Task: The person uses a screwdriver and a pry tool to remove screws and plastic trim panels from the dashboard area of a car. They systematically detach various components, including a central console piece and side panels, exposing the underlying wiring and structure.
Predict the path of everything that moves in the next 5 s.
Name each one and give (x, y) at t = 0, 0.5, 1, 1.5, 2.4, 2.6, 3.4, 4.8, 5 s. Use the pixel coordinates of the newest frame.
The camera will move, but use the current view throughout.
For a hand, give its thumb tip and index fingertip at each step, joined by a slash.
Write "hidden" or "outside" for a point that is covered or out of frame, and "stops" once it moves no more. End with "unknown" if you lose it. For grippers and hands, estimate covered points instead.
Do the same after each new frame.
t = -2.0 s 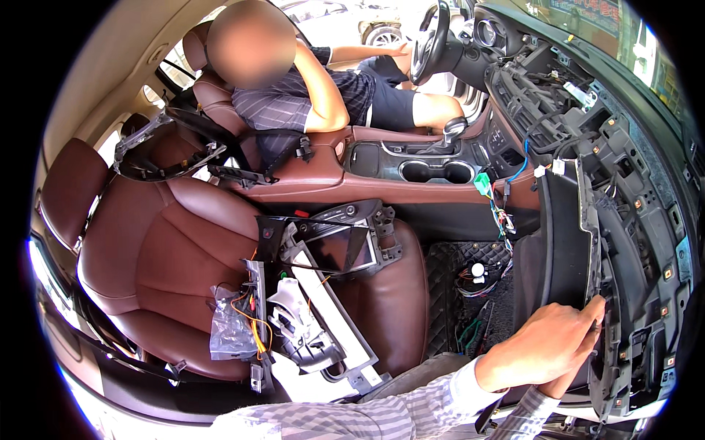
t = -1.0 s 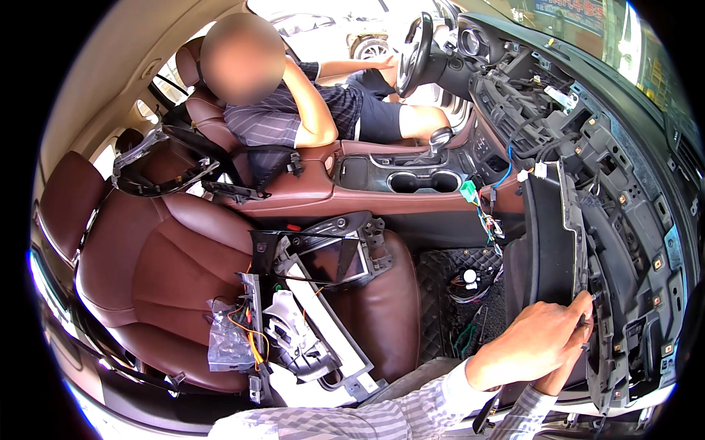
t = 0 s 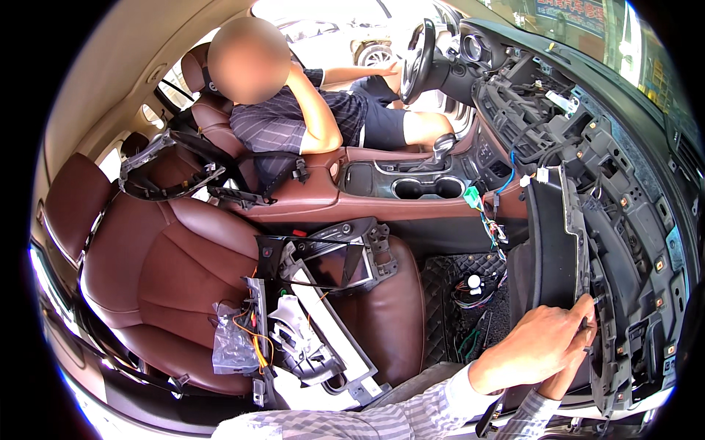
long black dashboard trim panel: (560, 284) (554, 282) (576, 284) (583, 292) (562, 250) (567, 245) (563, 237) stops
left hand: (586, 336)/(583, 316) (582, 338)/(581, 317) (581, 323)/(580, 314) (623, 299)/(614, 286) (581, 310)/(575, 297) (580, 303)/(566, 296) (587, 291)/(574, 285) (589, 297)/(580, 290) (591, 296)/(582, 289)
right hand: (582, 317)/(576, 316) (580, 324)/(581, 309) (570, 305)/(571, 292) (565, 293)/(563, 281) (560, 301)/(560, 295) (554, 301)/(556, 300) (561, 297)/(569, 289) (564, 300)/(567, 289) (566, 300)/(574, 288)

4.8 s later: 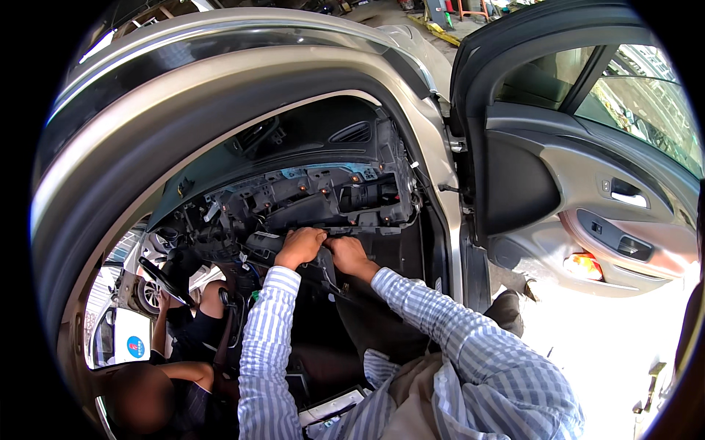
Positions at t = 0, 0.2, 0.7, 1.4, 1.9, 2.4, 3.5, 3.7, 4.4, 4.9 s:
long black dashboard trim panel: (286, 247) (285, 248) (295, 241) (295, 242) (294, 245) (290, 245) (287, 246) (290, 246) (298, 245) (298, 240)

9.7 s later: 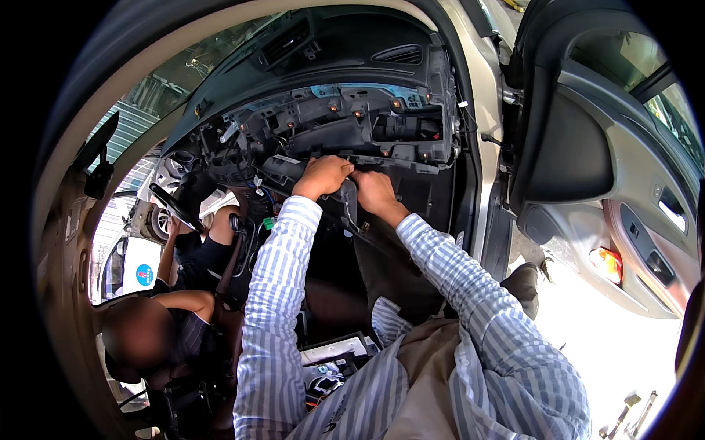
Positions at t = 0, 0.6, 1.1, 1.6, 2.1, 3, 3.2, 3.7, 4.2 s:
long black dashboard trim panel: (301, 176) (299, 178) (301, 174) (301, 174) (311, 173) (316, 175) (316, 173) (319, 170) (320, 167)
right hand: (356, 185)/(352, 175) (355, 187)/(351, 176) (352, 186)/(351, 180) (356, 188)/(354, 180) (362, 181)/(358, 170) (363, 180)/(363, 168) (362, 175)/(363, 164) stops

